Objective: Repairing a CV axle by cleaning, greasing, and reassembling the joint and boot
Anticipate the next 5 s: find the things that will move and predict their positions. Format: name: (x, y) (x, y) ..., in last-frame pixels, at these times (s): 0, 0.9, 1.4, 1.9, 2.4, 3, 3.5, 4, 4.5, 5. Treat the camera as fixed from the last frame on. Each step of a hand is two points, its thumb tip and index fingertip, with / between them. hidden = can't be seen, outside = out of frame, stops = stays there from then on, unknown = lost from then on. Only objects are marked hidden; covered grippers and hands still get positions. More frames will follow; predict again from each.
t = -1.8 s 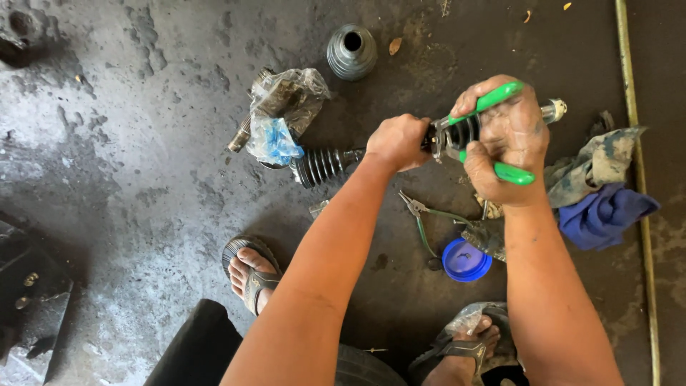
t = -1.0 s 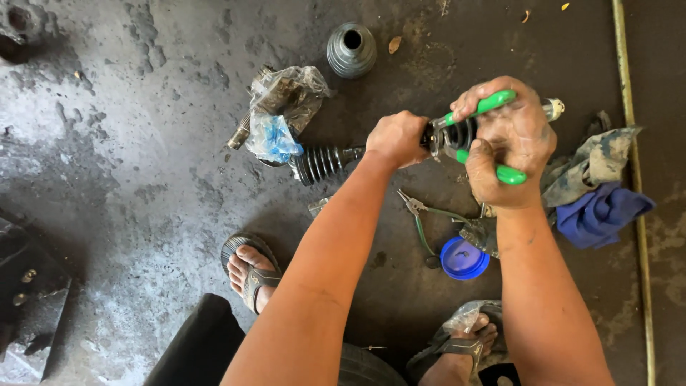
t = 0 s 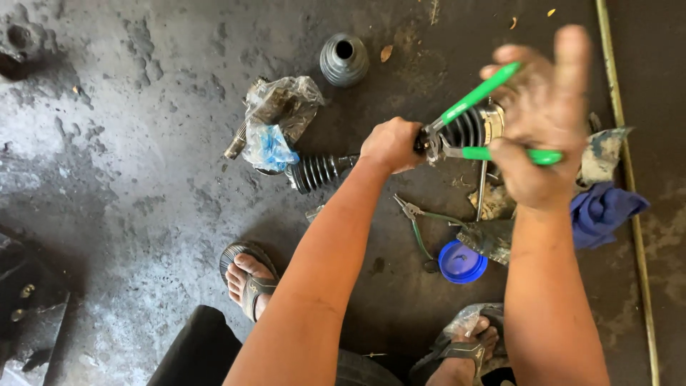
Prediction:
green-handled pincers: (472, 131) (533, 149) (540, 221) (549, 205) stops
left hand: (417, 156)/(414, 145) (413, 156)/(416, 141) (412, 154)/(409, 146) (413, 158)/(414, 138) (410, 157)/(416, 133) (409, 150)/(408, 134) (416, 155)/(414, 157) (418, 130)/(422, 142) stops
right hand: (492, 147)/(569, 34) (591, 152)/outside (578, 180)/(563, 143) (423, 151)/(446, 118) (427, 145)/(443, 121) (439, 150)/(440, 111) (447, 135)/(447, 109) (432, 143)/(445, 102) (432, 140)/(442, 102) (439, 133)/(451, 100)

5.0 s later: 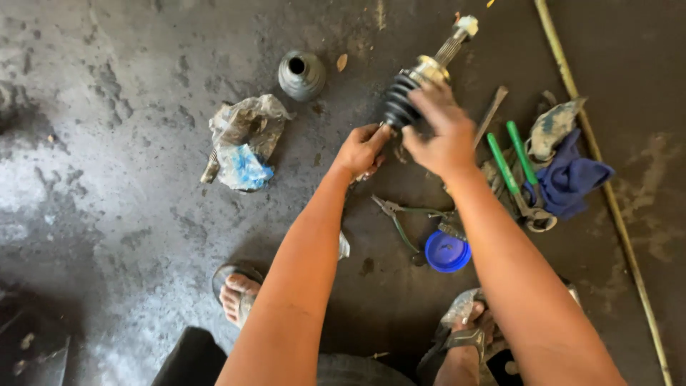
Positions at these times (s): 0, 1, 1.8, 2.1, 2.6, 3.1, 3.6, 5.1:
flat steel chisel: (486, 122) (405, 144) (398, 130) (395, 130) (397, 131) (397, 124) (483, 125) (492, 102)
left hand: (386, 129)/(388, 142) (389, 127)/(390, 137) (383, 123)/(389, 130) (382, 121)/(388, 129) (382, 121)/(388, 131) (385, 122)/(389, 137) (394, 135)/(380, 140) (375, 125)/(380, 122)
right hand: (405, 128)/(408, 95) (407, 156)/(402, 154) (399, 147)/(403, 144) (397, 147)/(401, 145) (399, 147)/(402, 145) (394, 144)/(399, 145) (481, 146)/(494, 129) (398, 139)/(400, 133)

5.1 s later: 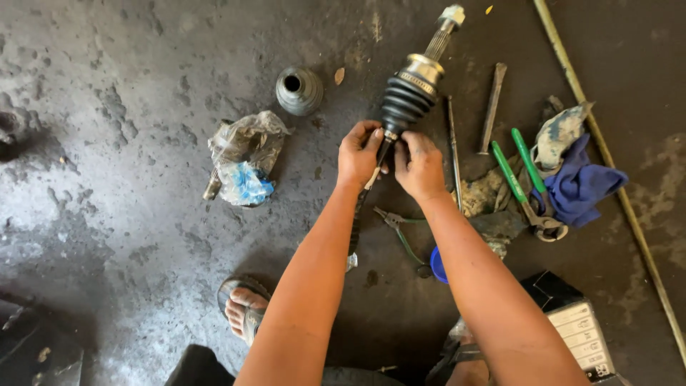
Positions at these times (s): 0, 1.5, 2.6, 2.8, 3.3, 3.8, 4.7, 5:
CV axle with black rubber boots: (374, 172) (372, 167) (371, 195) (378, 195) (387, 29) (413, 41) (438, 50) (450, 63)
flat steel chisel: (492, 108) (492, 108) (492, 108) (473, 122) (522, 121) (495, 127) (496, 111) (485, 122)
left hand: (377, 131)/(382, 127) (382, 144)/(384, 149) (363, 206)/(398, 200) (393, 183)/(412, 160) (431, 23)/(420, 2) (412, 92)/(421, 58) (433, 98)/(430, 67) (419, 87)/(450, 59)
right hand: (400, 145)/(401, 139) (455, 116)/(452, 112) (461, 120)/(482, 106) (454, 132)/(455, 131) (484, 124)/(462, 130) (466, 125)/(451, 124) (460, 120)/(439, 124) (454, 118)/(431, 130)

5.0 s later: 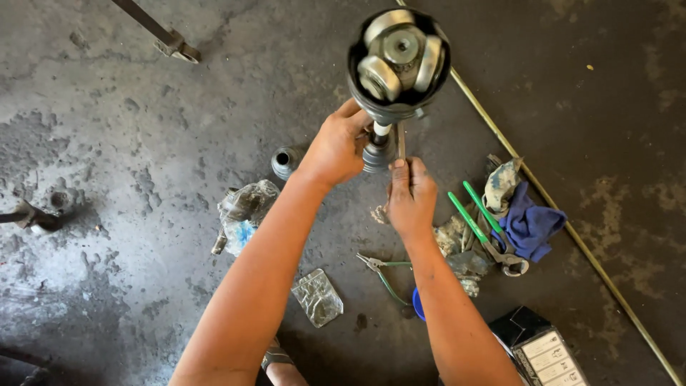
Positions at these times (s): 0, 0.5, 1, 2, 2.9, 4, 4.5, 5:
CV axle with black rubber boots: (384, 124) (371, 125) (373, 130) (366, 114) (374, 125) (375, 117) (374, 118) (375, 123)
flat steel chisel: (402, 150) (415, 145) (412, 146) (400, 141) (406, 146) hidden (403, 141) (407, 144)
left hand: (370, 141)/(381, 121) (375, 153)/(372, 128) (377, 155)/(372, 134) (378, 148)/(369, 119) (375, 156)/(371, 130) (380, 150)/(372, 123) (378, 151)/(373, 120) (383, 161)/(374, 121)
right hand: (400, 161)/(388, 172) (416, 155)/(399, 165) (409, 161)/(397, 165) (401, 160)/(395, 170) (405, 157)/(406, 169) (393, 151)/(399, 162) (405, 151)/(401, 158) (405, 155)/(401, 163)

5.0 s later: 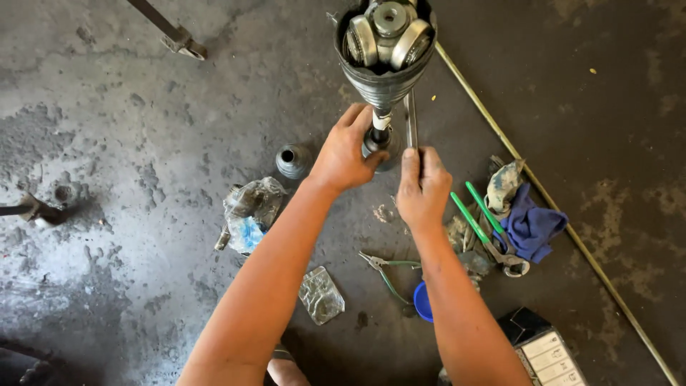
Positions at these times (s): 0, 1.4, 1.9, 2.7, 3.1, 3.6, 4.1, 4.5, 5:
CV axle with black rubber boots: (382, 119) (333, 120) (333, 124) (350, 111) (364, 125) (385, 128) (397, 132) (385, 96) (399, 104)
green-handled pincers: (490, 233) (490, 233) (492, 227) outside (446, 158) (439, 109) (449, 135) (462, 214) (459, 202)
flat steel chisel: (413, 139) (312, 244) stops
left hand: (389, 157)/(381, 116) (365, 98)/(356, 127) (372, 118)/(359, 126) (382, 109)/(369, 114) (404, 137)/(406, 121) (416, 139)/(415, 124) (439, 139)/(430, 112) (419, 88)/(408, 100) (432, 98)/(422, 106)
right hand: (411, 151)/(406, 158) (432, 208)/(430, 210) (465, 211)/(483, 198) (557, 336)/(584, 195) (415, 168)/(426, 166) (432, 133)/(469, 100) (406, 163)/(482, 95) (435, 235)/(462, 163) (438, 230)/(463, 153)

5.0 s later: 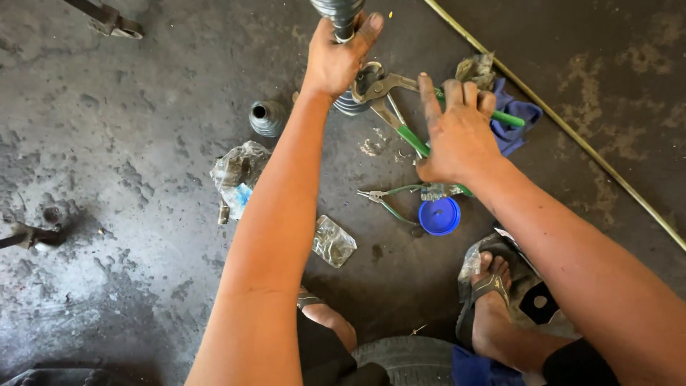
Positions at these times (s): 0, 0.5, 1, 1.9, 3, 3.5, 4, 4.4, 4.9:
CV axle with black rubber boots: (345, 41) (345, 46) (341, 43) (331, 38) (346, 51) stops
green-handled pincers: (427, 120) (429, 119) (426, 111) (422, 106) (426, 117) (425, 122) stops
left hand: (376, 22)/(369, 35) (377, 25)/(370, 39) (373, 27)/(362, 39) (361, 21)/(350, 40) (408, 91)/(424, 92) (410, 91)/(425, 94) (413, 94)/(426, 99) stops
right hand: (424, 162)/(427, 75) (435, 157)/(429, 81) (432, 140)/(448, 72) (446, 124)/(456, 87) (455, 117)/(465, 106) (466, 116)/(468, 121) (464, 116)/(467, 124) (461, 119)/(467, 126) (457, 134)/(463, 130)

